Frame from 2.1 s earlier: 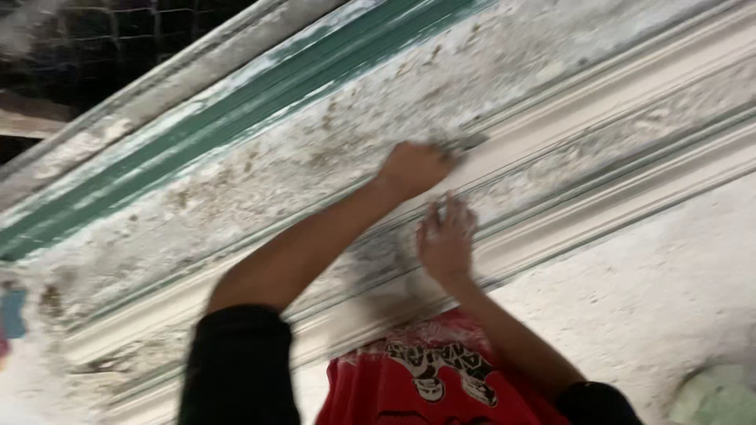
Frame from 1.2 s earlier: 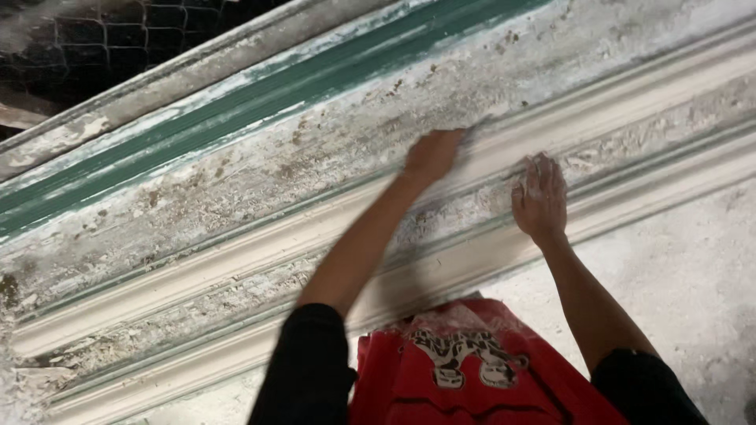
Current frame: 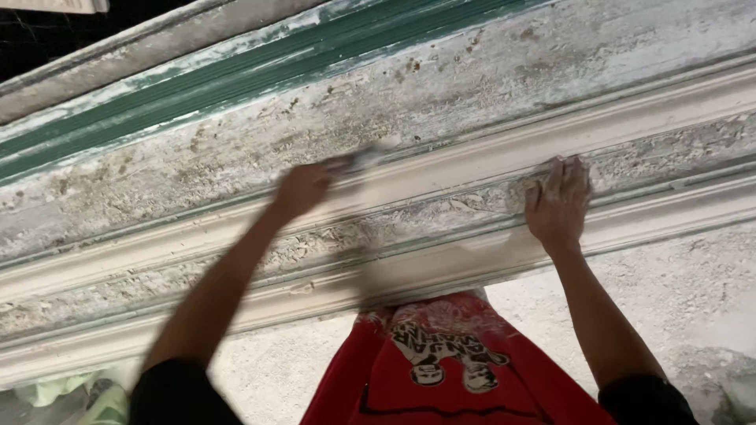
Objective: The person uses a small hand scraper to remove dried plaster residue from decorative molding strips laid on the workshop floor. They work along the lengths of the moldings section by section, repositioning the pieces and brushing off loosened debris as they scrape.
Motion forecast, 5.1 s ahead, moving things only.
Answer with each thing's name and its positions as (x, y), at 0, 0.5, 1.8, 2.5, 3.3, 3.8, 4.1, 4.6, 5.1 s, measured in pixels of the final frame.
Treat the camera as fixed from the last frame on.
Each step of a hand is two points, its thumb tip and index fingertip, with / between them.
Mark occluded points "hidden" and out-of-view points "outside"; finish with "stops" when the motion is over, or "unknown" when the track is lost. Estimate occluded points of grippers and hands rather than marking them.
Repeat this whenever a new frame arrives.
small metal hand scraper: (357, 161) (421, 156) (557, 101) (589, 103) (546, 123) (677, 73) (544, 121) (616, 96) (655, 97)
left hand: (336, 174)/(353, 157) (386, 175)/(413, 161) (544, 112)/(534, 116) (568, 123)/(580, 112) (542, 140)/(541, 130) (670, 76)/(691, 60) (522, 132)/(552, 108) (590, 109)/(607, 100) (648, 104)/(635, 95)
right hand: (538, 178)/(564, 153) (532, 185)/(563, 158) (516, 201)/(527, 175) (703, 138)/(741, 107) (709, 139)/(735, 115) (708, 142)/(736, 111) (689, 147)/(722, 118) (680, 159)/(703, 125) outside

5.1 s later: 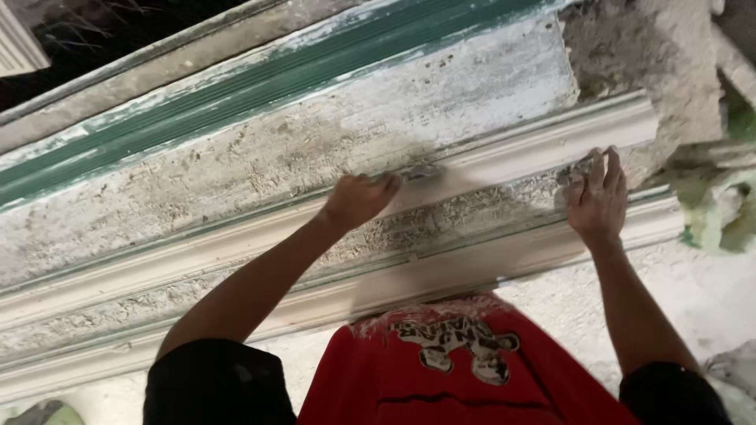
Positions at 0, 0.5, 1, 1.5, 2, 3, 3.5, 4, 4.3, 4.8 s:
small metal hand scraper: (409, 175) (423, 172) (459, 166) (432, 165) (459, 153) (457, 146) (462, 148) (492, 137) (565, 117) (613, 109)
left hand: (396, 184)/(398, 171) (405, 196)/(413, 175) (435, 188)/(445, 165) (409, 180)/(420, 173) (439, 168)/(457, 156) (436, 154)/(444, 144) (451, 163)/(450, 157) (471, 153)/(498, 128) (551, 126)/(559, 118) (605, 109)/(603, 110)
right hand: (578, 174)/(600, 144) (575, 182)/(597, 156) (578, 187)/(593, 158) (577, 183)/(593, 158) (569, 191)/(587, 163) (565, 190)/(585, 164) (566, 186)/(589, 158) (564, 183)/(578, 165) (567, 183)/(577, 164) (563, 186)/(572, 170)

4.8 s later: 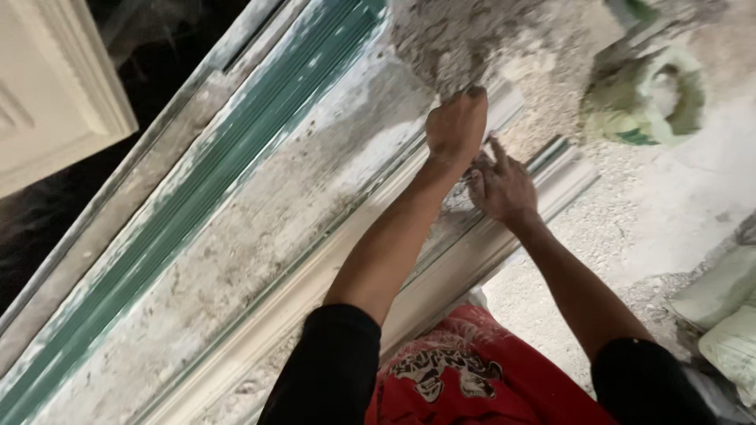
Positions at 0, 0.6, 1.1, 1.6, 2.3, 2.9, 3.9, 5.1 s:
small metal hand scraper: (475, 93) (468, 94) (490, 72) (509, 67) (408, 85) (395, 159) (417, 76) (301, 408)
left hand: (468, 97)/(468, 97) (467, 94)/(466, 93) (485, 81)/(480, 88) (491, 77)/(490, 76) (392, 122)/(398, 95) (390, 174)/(387, 153) (394, 99)/(408, 93) (326, 421)/(310, 420)
right hand: (476, 173)/(479, 153) (475, 173)/(482, 146) (476, 170)/(481, 144) (474, 177)/(480, 162) (475, 171)/(480, 151) (476, 168)/(481, 143) (475, 168)/(480, 145) (331, 313)/(329, 300)

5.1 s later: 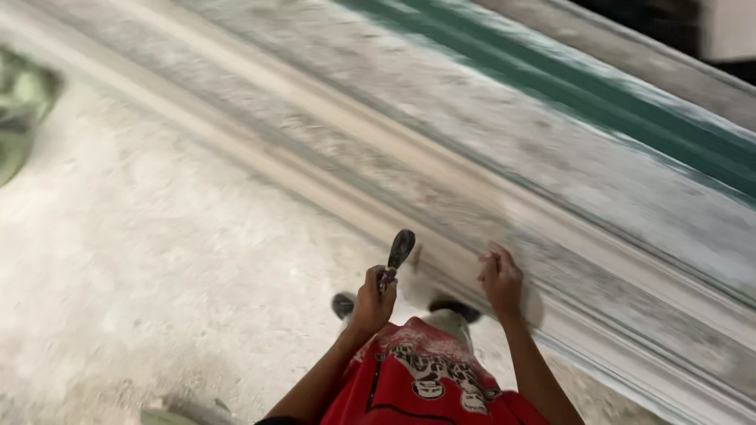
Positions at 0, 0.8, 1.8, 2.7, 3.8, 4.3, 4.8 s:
small metal hand scraper: (396, 256) (230, 278) (171, 63) (154, 62) (129, 55) (129, 37) (93, 8)
left hand: (393, 284)/(385, 268) (217, 253)/(224, 257) (137, 60)/(129, 38) (146, 74)/(149, 60) (116, 60)/(122, 40) (111, 43)/(139, 49) (75, 3)/(100, 13)
right hand: (490, 260)/(490, 252) (280, 218)/(287, 223) (171, 75)/(181, 61) (149, 70)/(158, 61) (127, 62)/(139, 56) (156, 113)/(163, 96) (278, 151)/(294, 146)

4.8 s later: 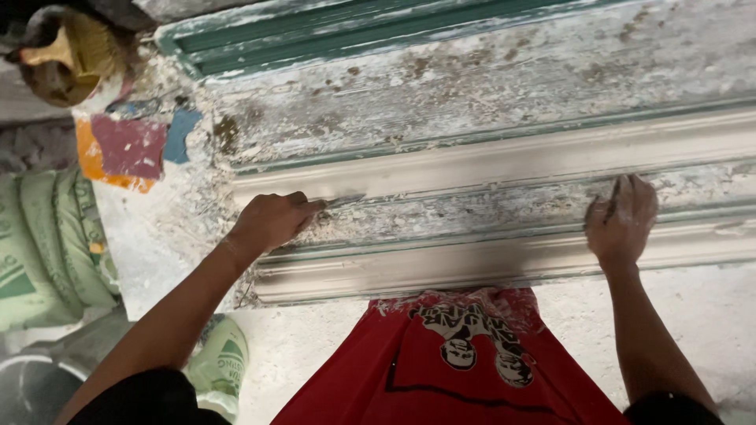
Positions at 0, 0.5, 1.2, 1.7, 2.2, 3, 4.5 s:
small metal hand scraper: (331, 203) (343, 204) (443, 194) (420, 195) (452, 189) (503, 170) (698, 145)
left hand: (319, 213)/(335, 202) (323, 221)/(342, 205) (416, 207)/(440, 196) (393, 214)/(410, 202) (420, 203)/(443, 188) (479, 179)/(502, 163) (665, 156)/(665, 152)
right hand: (604, 199)/(620, 182) (597, 204)/(618, 187) (589, 206)/(610, 190) (579, 210)/(602, 191) (573, 205)/(595, 190) (734, 186)/(755, 169) (732, 186)/outside

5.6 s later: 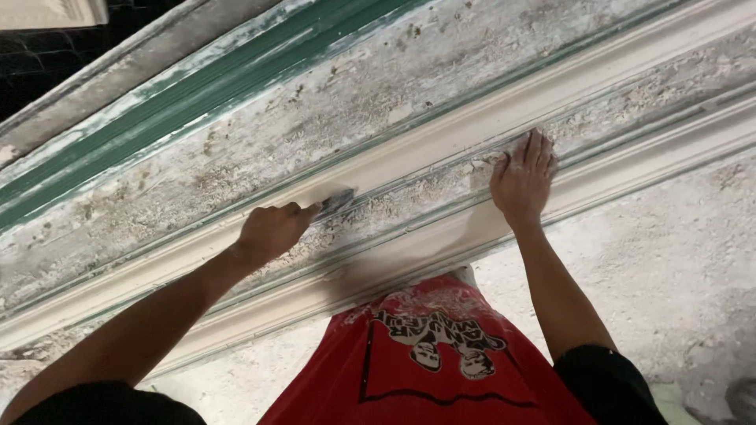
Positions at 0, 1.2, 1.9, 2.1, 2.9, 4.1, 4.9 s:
small metal hand scraper: (330, 204) (406, 171) (437, 165) (514, 125) (501, 135) (590, 91) (684, 59)
left hand: (307, 217)/(324, 201) (377, 191)/(394, 172) (416, 183)/(434, 158) (488, 152)/(504, 127) (478, 172)/(498, 132) (567, 106)/(579, 94) (669, 89)/(675, 75)
right hand: (504, 157)/(527, 135) (497, 158)/(527, 135) (633, 114)/(652, 80) (626, 119)/(638, 88) (626, 114)/(652, 75) (626, 109)/(648, 76) outside

